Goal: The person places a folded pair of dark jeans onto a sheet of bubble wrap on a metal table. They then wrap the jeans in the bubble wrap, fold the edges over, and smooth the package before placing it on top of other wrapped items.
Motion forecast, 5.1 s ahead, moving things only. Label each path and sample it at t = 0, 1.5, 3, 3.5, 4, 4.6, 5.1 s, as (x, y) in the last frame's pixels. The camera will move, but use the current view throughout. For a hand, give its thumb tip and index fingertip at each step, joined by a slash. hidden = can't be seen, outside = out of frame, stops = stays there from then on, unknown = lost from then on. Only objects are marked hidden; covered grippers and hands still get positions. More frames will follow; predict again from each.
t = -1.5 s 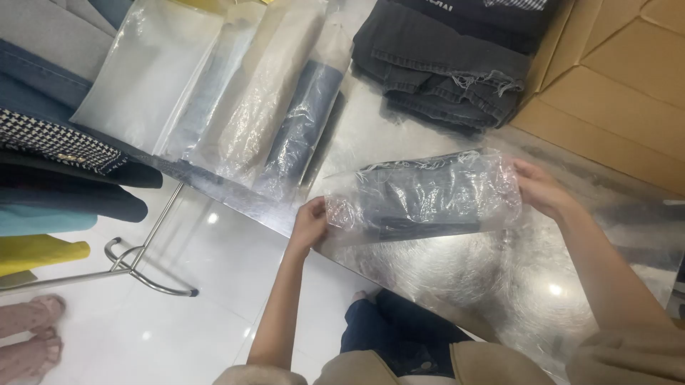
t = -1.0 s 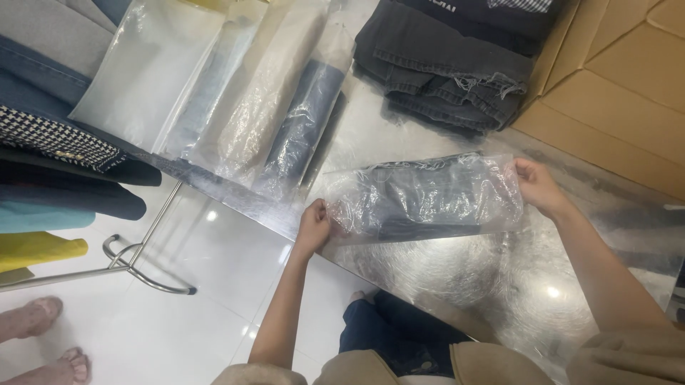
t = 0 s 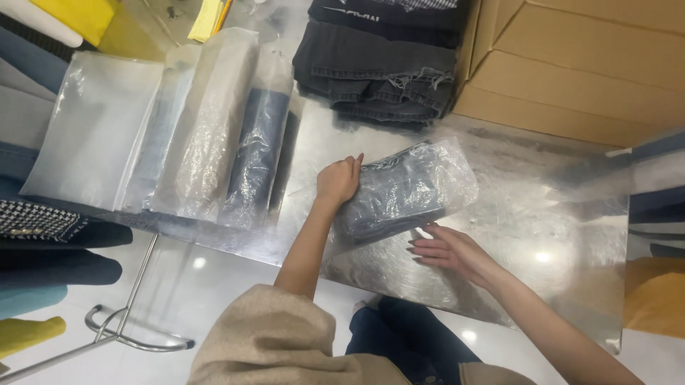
blue-grey jeans in clear plastic bag: (401, 189) (63, 133) (159, 124) (168, 122) (173, 124) (146, 122) (146, 122)
beige garment in clear plastic bag: (209, 126) (209, 126) (252, 129) (239, 127) (214, 125) (220, 126) (220, 126)
large clear plastic zip bag: (94, 130) (94, 130) (94, 130) (94, 130) (94, 130) (94, 130) (109, 128)
left hand: (359, 161)/(354, 170) (101, 123)/(115, 114) (177, 118)/(182, 117) (174, 111)/(178, 115) (182, 122)/(188, 122) (161, 161)/(145, 135) (161, 152)/(166, 147)
right hand: (432, 227)/(423, 230) (203, 94)/(208, 94) (239, 136)/(286, 115) (231, 118)/(285, 96) (187, 120)/(259, 100) (247, 116)/(288, 103) (256, 123)/(282, 104)

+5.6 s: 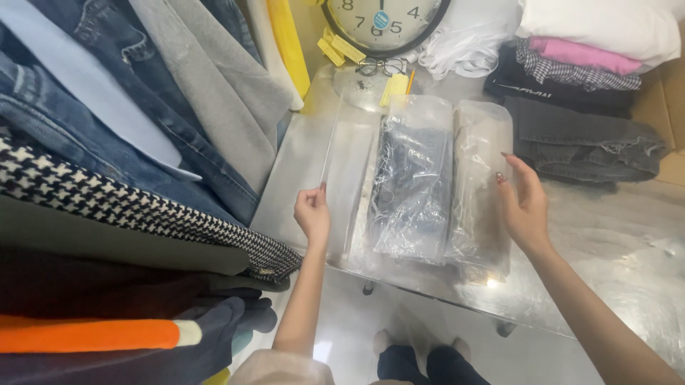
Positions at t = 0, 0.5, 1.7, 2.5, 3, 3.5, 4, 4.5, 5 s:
large clear plastic zip bag: (337, 176) (437, 138) outside outside (671, 282) (638, 278) (612, 273) (656, 277) outside
left hand: (322, 192)/(322, 191) (455, 196)/(457, 189) (659, 252)/(647, 247) (648, 214)/(633, 216) (620, 262)/(611, 228) (617, 275)/(600, 245) (620, 274)/(601, 245) outside outside
right hand: (501, 179)/(508, 155) (435, 148)/(430, 127) outside outside outside outside outside outside outside

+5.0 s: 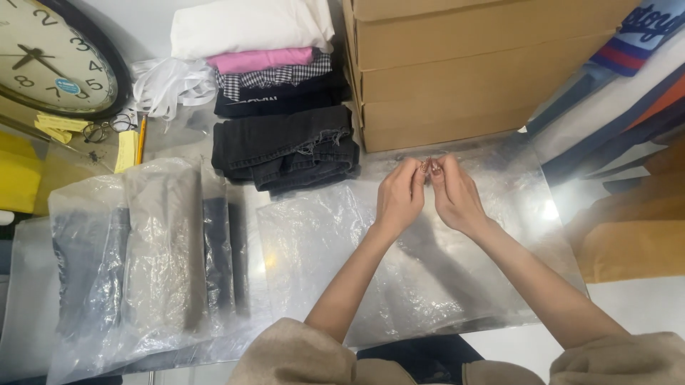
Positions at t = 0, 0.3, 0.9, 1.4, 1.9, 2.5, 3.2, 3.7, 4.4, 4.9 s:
large clear plastic zip bag: (380, 262) (372, 262) (359, 245) (362, 239) (360, 251) stops
folded dark grey frayed jeans: (285, 149) (285, 149) (285, 149) (285, 149) (285, 149) (285, 149) (300, 136) (297, 97) (376, 228) (417, 238)
left hand: (422, 169)/(423, 177) (403, 160)/(407, 170) (386, 127)/(388, 135) (394, 129)/(398, 142) (375, 176)/(378, 160) (312, 221)/(299, 204) (312, 220)/(298, 201) (313, 219)/(297, 201) (350, 210)/(352, 203) (401, 217)/(394, 209)
right hand: (435, 167)/(432, 171) (429, 181)/(432, 186) (482, 244)/(483, 251) (496, 269)/(493, 259) (454, 233)/(460, 232) (333, 165)/(342, 188) (313, 117)/(340, 147) (294, 90)/(339, 81) (384, 171)/(401, 161) (422, 211)/(458, 167)

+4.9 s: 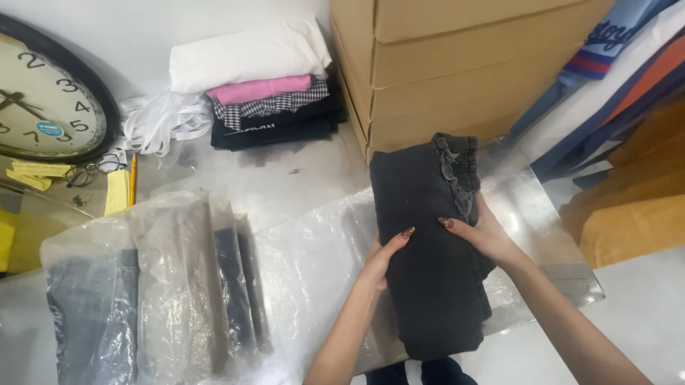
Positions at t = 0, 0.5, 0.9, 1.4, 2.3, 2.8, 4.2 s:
large clear plastic zip bag: (326, 273) (326, 273) (334, 263) (341, 244) (323, 229) (326, 241) (359, 226)
folded dark grey frayed jeans: (430, 246) (493, 265) (522, 245) (538, 243) (571, 285) (516, 291) (436, 268)
left hand: (415, 227)/(401, 222) (455, 235)/(443, 224) (425, 264)/(387, 248) (400, 264)/(381, 233) (425, 249)/(419, 250) (433, 264)/(425, 257) (414, 339)/(401, 359)
right hand: (436, 218)/(460, 173) (503, 230)/(493, 231) (546, 213)/(526, 224) (555, 219)/(541, 218) (582, 255)/(566, 250) (515, 255)/(504, 258) (435, 230)/(430, 238)

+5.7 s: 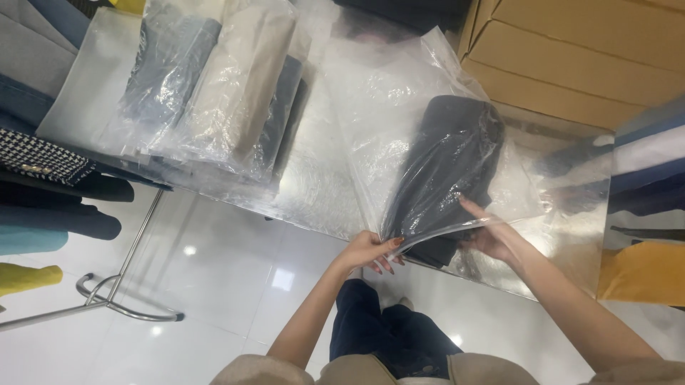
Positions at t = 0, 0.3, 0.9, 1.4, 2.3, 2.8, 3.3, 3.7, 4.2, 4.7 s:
large clear plastic zip bag: (423, 144) (422, 143) (427, 143) (416, 146) (413, 171) (405, 172) (396, 175) (420, 210) (409, 198) (402, 192)
folded dark grey frayed jeans: (444, 179) (444, 176) (442, 167) (423, 148) (407, 159) (403, 152) (386, 129) (395, 170) (379, 151) (373, 143)
left hand: (408, 239)/(395, 257) (414, 241)/(405, 250) (409, 228)/(399, 242) (404, 239)/(394, 253) (364, 212)/(364, 237) (366, 218)/(352, 238) (367, 220)/(355, 240) (350, 225)/(353, 239) (346, 220)/(347, 233) (467, 289)/(453, 195)
right hand: (460, 199)/(463, 203) (443, 201)/(447, 209) (441, 190)/(429, 202) (410, 162)/(408, 165) (379, 218)/(383, 195) (372, 183)/(379, 191) (350, 149)/(354, 148) (362, 190)/(371, 202) (342, 172)/(358, 185) (367, 165)/(366, 163)

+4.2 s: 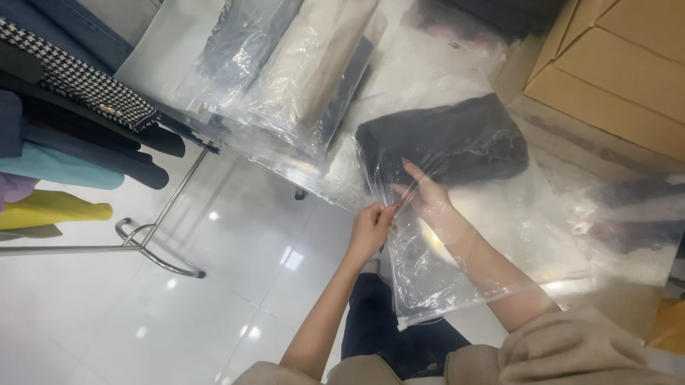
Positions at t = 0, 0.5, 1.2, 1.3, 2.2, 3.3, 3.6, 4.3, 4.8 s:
large clear plastic zip bag: (460, 198) (458, 190) (456, 194) (459, 195) (461, 183) (456, 190) (453, 192) (442, 199) (441, 203)
folded dark grey frayed jeans: (441, 144) (438, 135) (431, 135) (433, 138) (434, 122) (439, 120) (434, 118) (422, 125) (427, 125)
left hand: (391, 210)/(389, 222) (526, 297)/(529, 198) (573, 248)/(559, 251) (574, 247)/(559, 252) (590, 250)/(587, 257) (398, 216)/(400, 226) (400, 214)/(401, 230) (552, 235)/(557, 205) (550, 236)/(545, 232)
right hand: (400, 159)/(410, 176) (430, 156)/(424, 155) (475, 150)/(477, 169) (471, 157)/(469, 172) (467, 128)/(481, 151) (403, 136)/(402, 148) (403, 135)/(401, 148) (462, 146)/(453, 151) (467, 137)/(466, 149)

